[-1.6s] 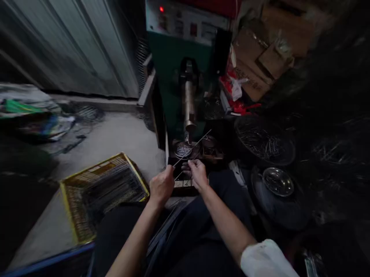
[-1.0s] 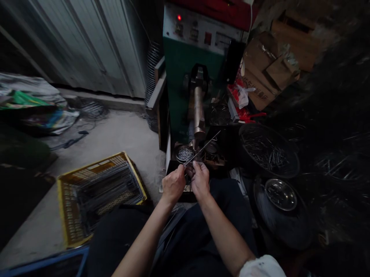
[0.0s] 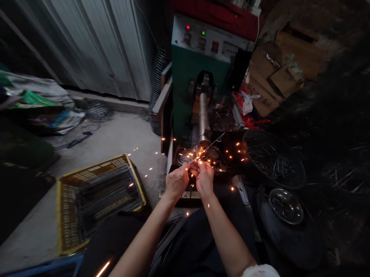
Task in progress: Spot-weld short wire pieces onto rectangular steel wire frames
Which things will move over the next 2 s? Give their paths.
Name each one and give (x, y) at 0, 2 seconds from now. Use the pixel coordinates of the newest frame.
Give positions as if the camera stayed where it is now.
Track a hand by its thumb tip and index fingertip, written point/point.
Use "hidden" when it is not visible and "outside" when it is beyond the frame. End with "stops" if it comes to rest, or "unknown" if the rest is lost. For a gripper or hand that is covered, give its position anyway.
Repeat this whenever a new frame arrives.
left hand: (184, 170)/(186, 171) (63, 225)/(64, 227)

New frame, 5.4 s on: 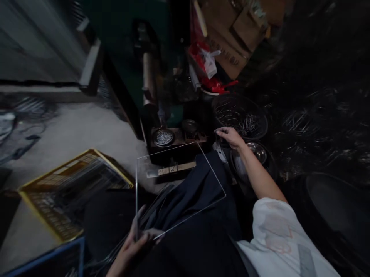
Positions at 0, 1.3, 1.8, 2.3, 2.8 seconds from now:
rectangular steel wire frame: (176, 189) (168, 185) (176, 178) (174, 176) (175, 174)
U-shaped wire piece: (216, 133) (166, 152) (170, 147) (167, 142) (169, 139)
left hand: (150, 229)/(148, 207) (152, 228)/(148, 204) (156, 223)/(155, 199) (159, 219)/(158, 196) (157, 217)/(158, 192)
right hand: (215, 133)/(215, 133) (168, 140)/(170, 143) (170, 133)/(175, 136) (168, 129)/(174, 132) (170, 126)/(175, 128)

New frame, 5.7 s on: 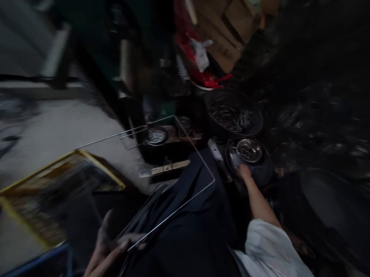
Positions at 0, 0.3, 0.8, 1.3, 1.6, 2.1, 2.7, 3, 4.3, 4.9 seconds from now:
rectangular steel wire frame: (147, 173) (144, 179) (140, 170) (150, 162) (152, 158) (151, 155) (138, 130) (126, 101) (131, 182) hidden
U-shaped wire piece: (136, 143) (129, 144) (126, 136) (133, 129) (136, 123) (134, 121) (122, 98) (107, 72) (137, 150) hidden
straight wire crossbar: hidden (238, 164) (151, 167) (152, 155) (154, 152) (153, 151) (145, 134) (125, 96) (145, 170) hidden
left hand: (126, 241)/(108, 214) (115, 246)/(99, 217) (116, 235)/(103, 205) (118, 216)/(109, 195) (119, 210)/(111, 191) (118, 205)/(110, 186) (113, 173)/(103, 154) (100, 137)/(91, 121) unknown
right hand: (236, 168)/(236, 170) (238, 164)/(237, 162) (170, 216)/(157, 185) (174, 196)/(157, 179) (174, 193)/(157, 175) (172, 190)/(156, 172) (159, 162)/(150, 143) (149, 130)/(145, 114) (193, 196)/(195, 194) (242, 154)/(242, 152)

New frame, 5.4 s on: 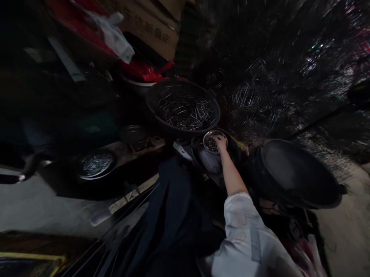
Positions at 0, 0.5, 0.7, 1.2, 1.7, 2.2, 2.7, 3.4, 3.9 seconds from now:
rectangular steel wire frame: hidden (61, 233) (40, 249) (34, 253) (45, 245) (6, 258) outside outside outside
short wire piece: (214, 139) (180, 151) (161, 157) (112, 187) (93, 192) (48, 205) (15, 206) (4, 198) (22, 182)
right hand: (215, 138)/(214, 138) (182, 148)/(185, 148) (158, 159)/(162, 156) (106, 198)/(122, 190) (83, 192)/(98, 187) (49, 199)/(64, 196) (9, 203)/(30, 199) (0, 197)/(21, 194) (13, 183)/(40, 187)

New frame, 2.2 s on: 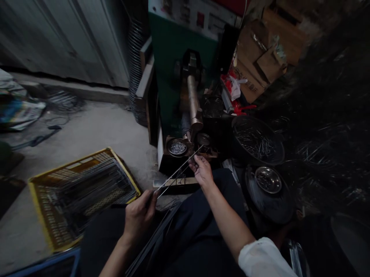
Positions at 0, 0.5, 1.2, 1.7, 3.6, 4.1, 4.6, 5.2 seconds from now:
rectangular steel wire frame: (178, 171) (173, 165) (172, 161) (176, 156) hidden hidden (189, 160) (195, 151)
short wire piece: (192, 158) (189, 151) (189, 146) (195, 143) hidden hidden hidden hidden
short wire piece: hidden hidden hidden hidden (269, 178) (256, 169) (202, 166) (188, 158)
left hand: (157, 193)/(158, 195) (151, 191)/(152, 187) (150, 185)/(151, 182) (155, 175)/(156, 178) unknown
right hand: (195, 155)/(197, 158) (191, 149)/(192, 151) (190, 145)/(191, 147) (195, 142)/(195, 148) (269, 177)/(269, 177) (258, 166)/(261, 169) (200, 167)/(200, 170) (189, 154)/(189, 159)

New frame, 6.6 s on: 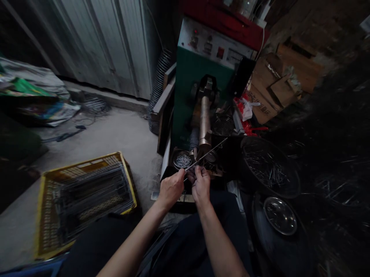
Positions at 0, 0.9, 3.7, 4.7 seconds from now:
left hand: (180, 176)/(183, 177) (184, 171)/(185, 173) outside outside
right hand: (197, 165)/(197, 168) (199, 163)/(197, 167) (208, 218)/(205, 214) (198, 223)/(198, 219)

